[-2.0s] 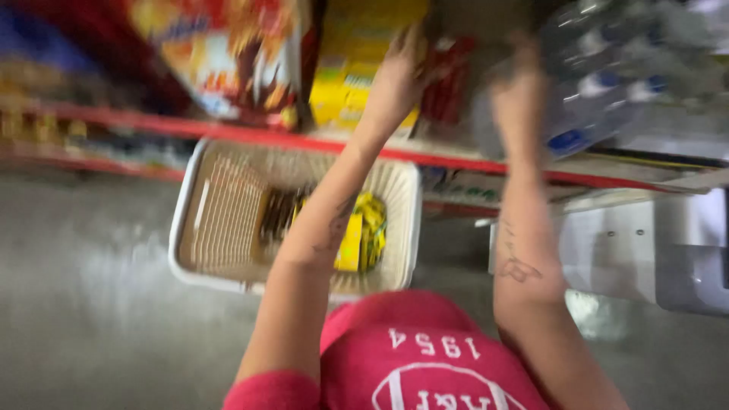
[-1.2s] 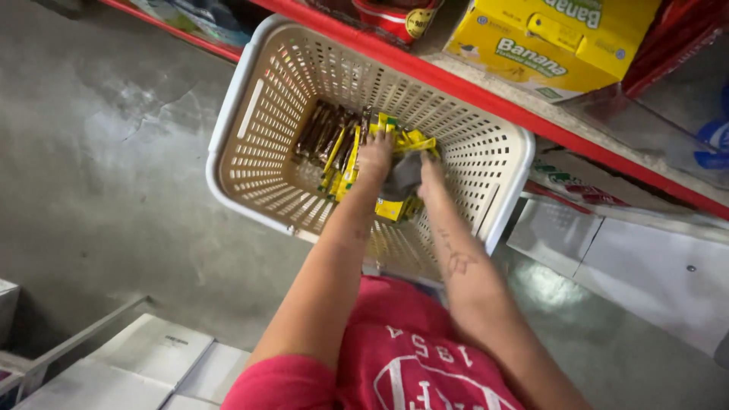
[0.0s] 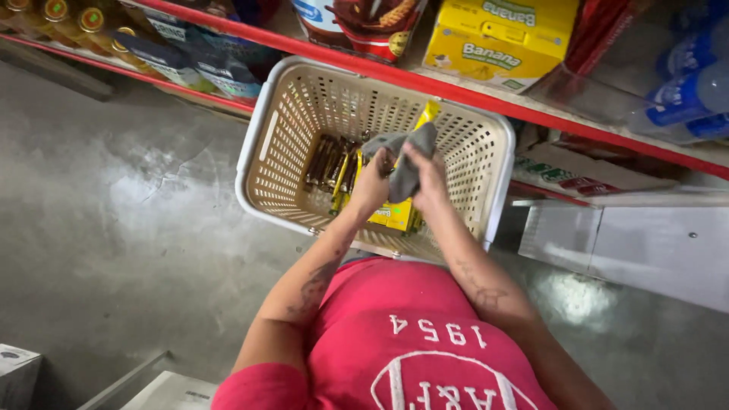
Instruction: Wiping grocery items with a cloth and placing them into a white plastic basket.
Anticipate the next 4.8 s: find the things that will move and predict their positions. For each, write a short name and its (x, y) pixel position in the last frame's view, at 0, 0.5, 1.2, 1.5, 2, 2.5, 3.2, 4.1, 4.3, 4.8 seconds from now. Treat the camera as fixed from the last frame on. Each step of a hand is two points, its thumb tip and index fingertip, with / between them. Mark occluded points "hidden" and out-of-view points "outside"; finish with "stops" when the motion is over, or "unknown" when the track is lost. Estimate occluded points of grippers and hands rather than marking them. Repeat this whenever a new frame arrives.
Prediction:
grey cleaning cloth: (406, 157) (468, 151) (477, 209) (508, 174) (445, 166) (458, 152) (503, 177) (546, 139) (564, 126) (499, 181)
yellow stick sachet with green tip: (421, 123) (445, 171) (428, 159) (458, 177) (441, 132) (439, 136) (509, 108) (513, 139) (498, 165) (503, 89)
left hand: (402, 170)/(396, 147) (435, 204)/(429, 196) (445, 132)/(440, 137) (435, 196)/(439, 174) (438, 139)/(439, 146) (435, 128)/(442, 124) (542, 124)/(529, 99) (529, 129)/(524, 121) (513, 160)/(517, 147) (539, 84)/(530, 65)
right hand: (402, 140)/(411, 141) (479, 117)/(477, 117) (458, 210)/(462, 180) (501, 152)/(512, 141) (432, 147)/(446, 127) (473, 115)/(466, 111) (494, 156)/(501, 153) (530, 137)/(551, 100) (575, 99)/(596, 88) (495, 160)/(500, 158)

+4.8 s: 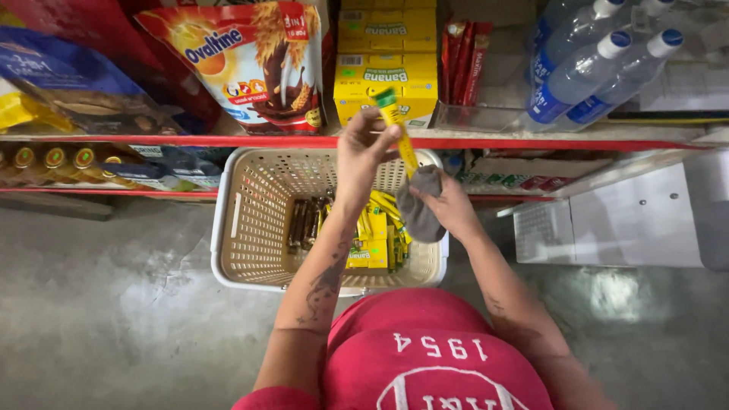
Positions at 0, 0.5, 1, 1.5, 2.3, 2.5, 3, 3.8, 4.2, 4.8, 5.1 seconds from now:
grey cleaning cloth: (421, 204) (435, 165) (428, 179) (442, 161) (432, 200) (442, 190) (498, 99) (410, 194) (379, 244) (361, 205) (367, 192)
yellow stick sachet with green tip: (398, 131) (441, 148) (427, 143) (388, 144) (412, 140) (432, 140) (476, 49) (456, 83) stops
left hand: (402, 127)/(395, 114) (423, 170)/(423, 150) (432, 150)/(426, 147) (376, 131)/(392, 120) (420, 139)/(412, 118) (455, 148)/(446, 125) (478, 46)/(483, 14) (375, 199)/(377, 202) (352, 219)/(350, 219) (360, 205)/(357, 200) (357, 213)/(354, 212)
right hand: (411, 188)/(417, 184) (415, 149)/(444, 126) (408, 172)/(422, 140) (441, 175)/(434, 176) (421, 173)/(427, 166) (420, 191)/(430, 163) (474, 69)/(478, 54) (379, 187)/(377, 171) (368, 227)/(375, 214) (349, 194)/(360, 195) (358, 177)/(369, 173)

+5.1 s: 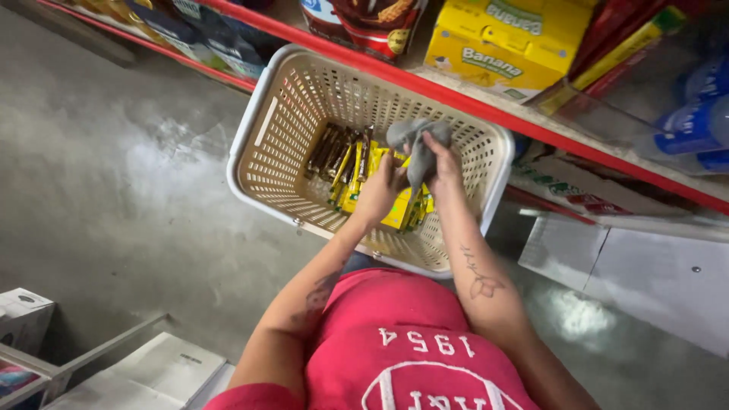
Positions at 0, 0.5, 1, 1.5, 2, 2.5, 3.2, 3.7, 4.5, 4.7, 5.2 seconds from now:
grey cleaning cloth: (418, 148) (428, 155) (445, 149) (445, 143) (469, 177) (489, 162) (513, 125) (474, 154) (439, 176) (491, 135) (656, 74)
yellow stick sachet with green tip: (419, 148) (422, 157) (446, 126) (461, 111) (431, 120) (446, 149) (452, 120) (448, 119) (448, 78) (482, 101) outside
left hand: (403, 170)/(399, 166) (415, 180)/(416, 180) (447, 183)/(432, 156) (447, 149)/(432, 144) (428, 88)/(428, 94) (442, 162)/(434, 165) (441, 131)/(436, 178) (410, 106)/(447, 117) (446, 102)/(450, 89) (468, 126)/(482, 119) (614, 27)/outside
right hand: (417, 128)/(426, 127) (433, 134)/(437, 132) (449, 119)/(449, 117) (442, 126)/(449, 120) (440, 174)/(465, 123) (456, 149)/(477, 120) (523, 91)/(542, 93) (472, 112)/(491, 106) (428, 138)/(449, 131) (506, 97)/(519, 87) (670, 10)/outside

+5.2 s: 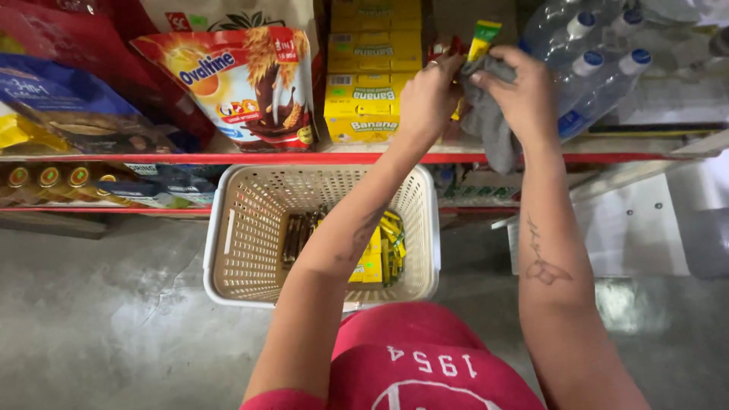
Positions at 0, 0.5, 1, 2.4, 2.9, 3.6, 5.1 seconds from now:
grey cleaning cloth: (490, 112) (491, 145) (371, 267) (383, 217) (396, 218) (378, 220) (395, 250)
yellow stick sachet with green tip: (475, 57) (467, 109) stops
yellow stick sachet with green tip: hidden hidden hidden (359, 222) (372, 220) (362, 250) (392, 208)
left hand: (453, 91)/(461, 64) (444, 120)/(432, 117) (348, 261)/(351, 265) (342, 235)/(355, 224) (375, 246)/(357, 227) (369, 250)/(347, 226) (385, 227)/(388, 223)
right hand: (474, 75)/(488, 53) (472, 114)/(484, 101) (357, 264)/(361, 244) (384, 185)/(392, 183) (394, 191)/(401, 187) (371, 190)/(381, 187) (379, 225)/(385, 214)

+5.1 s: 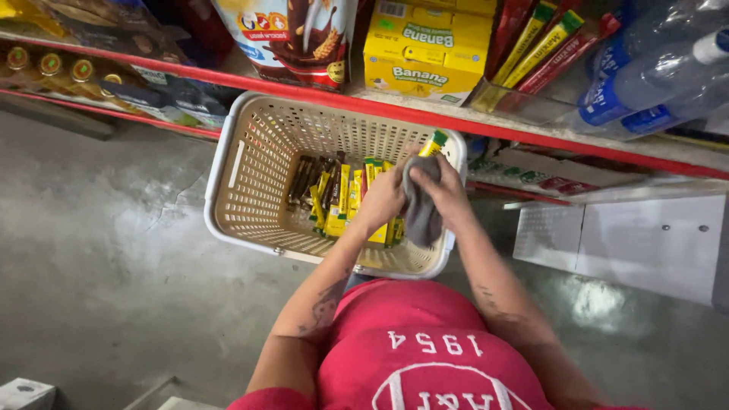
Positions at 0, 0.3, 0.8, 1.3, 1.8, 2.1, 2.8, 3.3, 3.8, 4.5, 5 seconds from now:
grey cleaning cloth: (420, 202) (463, 154) (437, 185) (449, 180) (488, 146) (532, 128) (547, 120) (572, 40) (548, 74) (388, 192) (382, 199)
yellow stick sachet with green tip: (425, 154) (417, 161) (385, 133) (440, 128) (465, 184) (483, 153) (538, 55) outside (547, 17) hidden hidden
left hand: (413, 174)/(416, 170) (416, 165)/(428, 171) (391, 134)/(398, 128) (447, 136)/(437, 124) (479, 155)/(472, 153) (491, 148)/(479, 143) (545, 71)/(530, 63) outside (526, 41)/(532, 23) (362, 188)/(359, 184) (367, 200)/(367, 203)
right hand: (407, 171)/(415, 160) (471, 111)/(468, 110) (419, 168)/(439, 146) (433, 178)/(445, 149) (478, 135)/(507, 101) (534, 93)/(565, 79) (521, 115)/(548, 76) (545, 44)/(555, 21) (523, 80)/(533, 64) (374, 186)/(385, 165) (373, 191)/(378, 183)

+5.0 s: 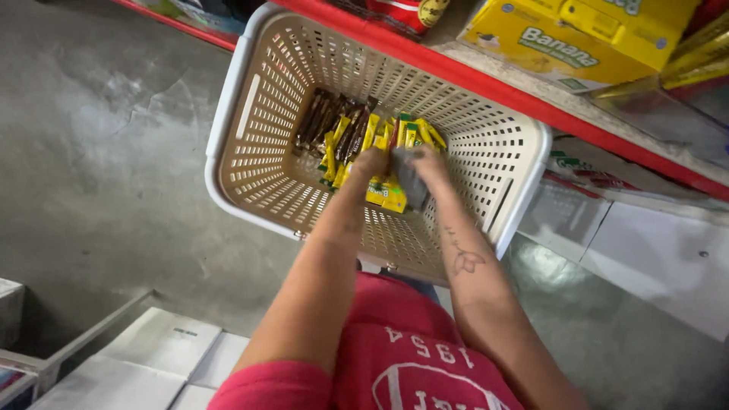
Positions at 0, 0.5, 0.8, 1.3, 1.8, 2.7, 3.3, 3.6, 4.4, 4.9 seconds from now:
grey cleaning cloth: (409, 175) (427, 166) (460, 165) (486, 160) (511, 192) (505, 190) (474, 190) (449, 213) (531, 208) (549, 205)
yellow stick sachet with green tip: hidden (414, 142) (417, 140) (462, 189) (474, 181) (502, 162) (483, 157) (440, 155) (494, 183) hidden
left hand: (384, 164)/(382, 167) (413, 146)/(407, 141) (404, 136)/(414, 130) (486, 192)/(478, 160) (503, 185)/(505, 175) (475, 184)/(473, 176) (455, 184)/(459, 174) (455, 155)/(446, 147) (485, 198)/(482, 179) (529, 199)/(510, 228)
right hand: (401, 165)/(407, 155) (425, 134)/(429, 141) (494, 128)/(500, 116) (496, 148)/(515, 127) (516, 155)/(519, 150) (517, 146)/(511, 148) (475, 160)/(484, 156) (425, 193)/(438, 172) (527, 171)/(540, 165) (576, 166)/(582, 154)

